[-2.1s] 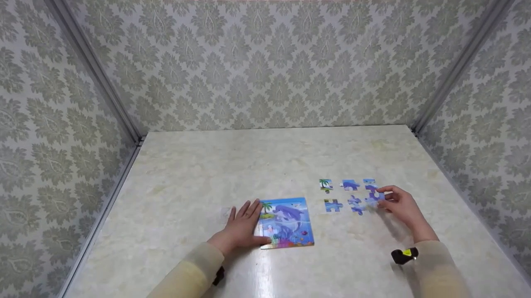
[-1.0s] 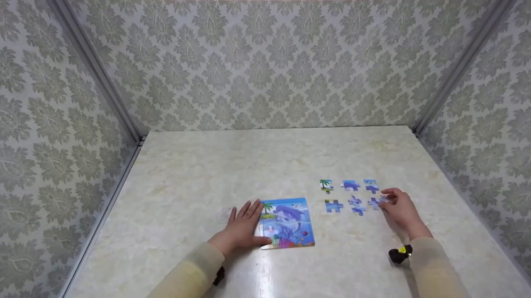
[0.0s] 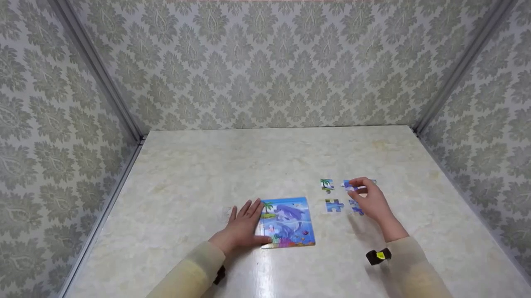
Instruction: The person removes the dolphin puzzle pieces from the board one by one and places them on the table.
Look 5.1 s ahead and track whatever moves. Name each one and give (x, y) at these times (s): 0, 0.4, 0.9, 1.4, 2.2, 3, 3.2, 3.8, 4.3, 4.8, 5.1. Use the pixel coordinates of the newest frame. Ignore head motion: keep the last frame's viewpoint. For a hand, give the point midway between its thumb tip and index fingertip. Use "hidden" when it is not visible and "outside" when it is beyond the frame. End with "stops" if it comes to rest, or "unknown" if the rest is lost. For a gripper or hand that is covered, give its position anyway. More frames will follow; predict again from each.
green and red coral puzzle corner piece: (273, 234) (273, 234) (273, 234) (273, 234) (271, 234) (283, 232) (303, 227) (342, 229) stops
right hand: (344, 185) (310, 196) (277, 216) (270, 230) (265, 232) (280, 221) (299, 217) (336, 220) (334, 219) (333, 215) (325, 214)

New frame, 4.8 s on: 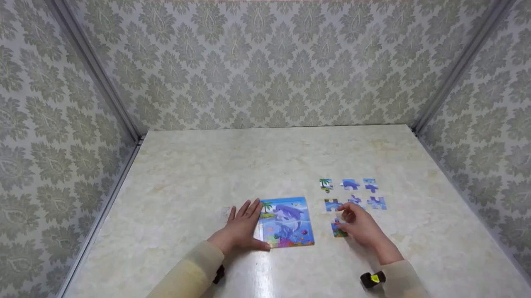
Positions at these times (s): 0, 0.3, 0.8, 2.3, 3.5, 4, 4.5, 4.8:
blue and magenta puzzle edge piece: (286, 236) (286, 236) (286, 236) (285, 235) (350, 223) (365, 228) stops
right hand: (332, 215) (324, 214) (295, 220) (285, 230) (349, 215) (364, 222) (364, 220) (359, 213)

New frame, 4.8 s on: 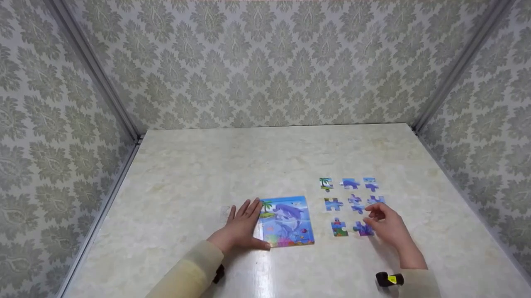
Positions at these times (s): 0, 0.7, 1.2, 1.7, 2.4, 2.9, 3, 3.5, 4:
blue puzzle corner piece with small fish: (304, 233) (304, 233) (304, 233) (303, 231) (302, 229) (334, 219) (342, 218) (384, 218) (387, 225)
right hand: (359, 213) (319, 210) (297, 222) (293, 228) (296, 223) (327, 214) (335, 213) (374, 214) (380, 219)

